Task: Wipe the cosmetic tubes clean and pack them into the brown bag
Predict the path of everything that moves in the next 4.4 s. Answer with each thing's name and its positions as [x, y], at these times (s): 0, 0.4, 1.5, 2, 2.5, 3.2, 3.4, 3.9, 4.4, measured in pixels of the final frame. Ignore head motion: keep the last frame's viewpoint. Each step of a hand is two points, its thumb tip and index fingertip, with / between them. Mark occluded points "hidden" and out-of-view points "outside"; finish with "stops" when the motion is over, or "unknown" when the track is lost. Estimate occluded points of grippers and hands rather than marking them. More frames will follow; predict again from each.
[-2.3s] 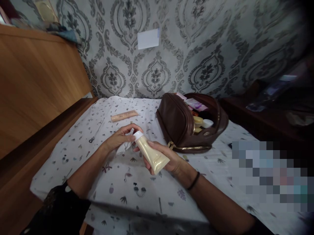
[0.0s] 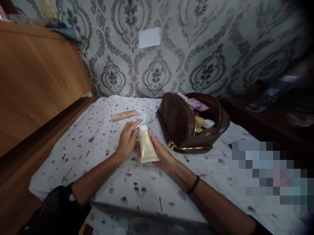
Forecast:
cream-yellow tube with white cap: [147, 146] [149, 143] [155, 135] [153, 146] [154, 145] [150, 143] [153, 140] [144, 147] [151, 126]
white wipe: [141, 122] [152, 134] [155, 147] [145, 127] [148, 131] [143, 125] [149, 129] [143, 126] [144, 142]
left hand: [138, 127]/[142, 120] [143, 140]/[154, 137] [149, 148]/[159, 149] [141, 137]/[148, 126] [141, 138]/[151, 130] [139, 132]/[145, 121] [143, 136]/[151, 126] [142, 133]/[145, 125] [145, 135]/[148, 130]

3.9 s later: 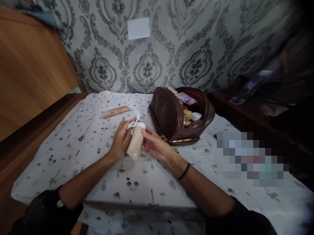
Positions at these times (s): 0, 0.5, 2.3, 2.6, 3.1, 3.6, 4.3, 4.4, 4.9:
cream-yellow tube with white cap: [135, 142] [142, 121] [236, 107] [222, 105] [230, 101] [211, 110] [191, 120] [189, 119] [187, 118]
white wipe: [134, 121] [136, 137] [183, 121] [178, 118] [175, 118] [175, 118] [175, 121] [174, 121] [165, 127]
left hand: [133, 128]/[136, 120] [136, 130]/[139, 125] [192, 118]/[191, 112] [179, 115]/[178, 111] [176, 116]/[180, 110] [177, 117]/[179, 110] [179, 118]/[179, 111] [179, 118]/[179, 111] [169, 123]/[169, 115]
right hand: [141, 131]/[138, 125] [150, 120]/[152, 122] [274, 109]/[269, 91] [250, 96]/[231, 83] [253, 91]/[258, 78] unknown

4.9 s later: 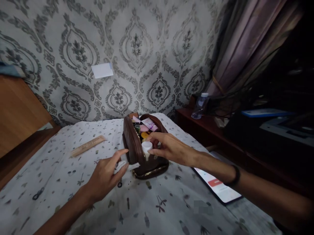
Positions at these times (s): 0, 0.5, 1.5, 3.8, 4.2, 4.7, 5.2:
slim peach tube with dark cap: [87, 146] [90, 144] [89, 173] [92, 182] [98, 183] [100, 179] [93, 179]
white wipe: [123, 166] [81, 146] [71, 201] [46, 168] [97, 165] [82, 167] [110, 183]
left hand: [126, 162]/[128, 150] [81, 147]/[82, 143] [74, 189]/[80, 183] [54, 168]/[60, 160] [91, 176]/[94, 162] [79, 171]/[82, 162] [102, 190]/[108, 181]
right hand: [149, 150]/[146, 144] [160, 153]/[154, 150] [91, 183]/[98, 177] [103, 198]/[102, 181] [101, 197]/[107, 181] [106, 190]/[108, 180] [106, 189]/[110, 183]

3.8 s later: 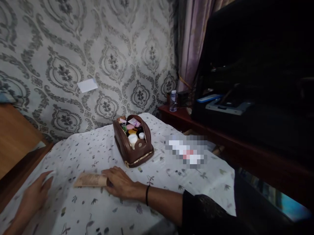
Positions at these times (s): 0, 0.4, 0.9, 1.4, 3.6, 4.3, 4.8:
slim peach tube with dark cap: [93, 180] [100, 180] [97, 177] [91, 177] [101, 178] [94, 178] [91, 178]
white wipe: [49, 176] [95, 161] [82, 167] [108, 173] [94, 171] [92, 176] [78, 178]
left hand: [57, 174]/[61, 168] [91, 170]/[92, 161] [80, 170]/[81, 163] [102, 180]/[106, 173] [92, 178]/[96, 167] [86, 183]/[94, 172] [74, 182]/[80, 174]
right hand: [104, 190]/[101, 176] [102, 189]/[106, 176] [106, 183]/[106, 175] [106, 182]/[109, 176] [106, 185]/[105, 175] [109, 180]/[108, 176] [110, 179]/[106, 174]

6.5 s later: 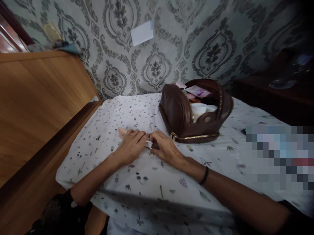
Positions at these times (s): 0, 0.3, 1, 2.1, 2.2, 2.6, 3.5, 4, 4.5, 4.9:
slim peach tube with dark cap: [137, 138] [138, 140] [137, 143] [135, 143] [136, 143] [135, 142] [135, 145] [133, 145] [137, 147] [137, 148]
white wipe: [149, 144] [144, 142] [117, 137] [109, 141] [107, 139] [154, 139] [116, 141] [149, 146] [122, 142] [120, 143]
left hand: [145, 143]/[148, 137] [141, 143]/[145, 138] [115, 137]/[120, 135] [107, 145]/[111, 139] [102, 141]/[108, 139] [146, 151]/[155, 143] [109, 150]/[117, 141] [144, 154]/[149, 145] [127, 150]/[125, 139] [128, 154]/[122, 141]
right hand: [154, 147]/[152, 144] [147, 148]/[149, 142] [148, 150]/[147, 145] [149, 149]/[148, 145] [149, 150]/[148, 144] [150, 148]/[150, 146] [148, 151]/[147, 146] stops

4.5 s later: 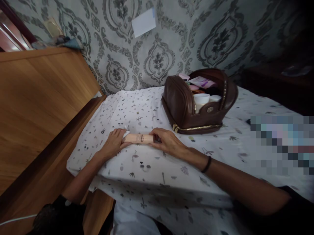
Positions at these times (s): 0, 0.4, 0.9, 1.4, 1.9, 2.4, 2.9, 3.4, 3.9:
white wipe: [126, 134] [124, 135] [152, 140] [132, 139] [118, 137] [119, 138] [153, 138] [126, 140] [121, 142]
left hand: [131, 142]/[129, 132] [132, 146]/[126, 133] [148, 141]/[148, 139] [132, 139]/[133, 136] [120, 139]/[122, 137] [115, 140]/[120, 138] [145, 146]/[152, 136] [122, 145]/[128, 135] [115, 147]/[123, 141]

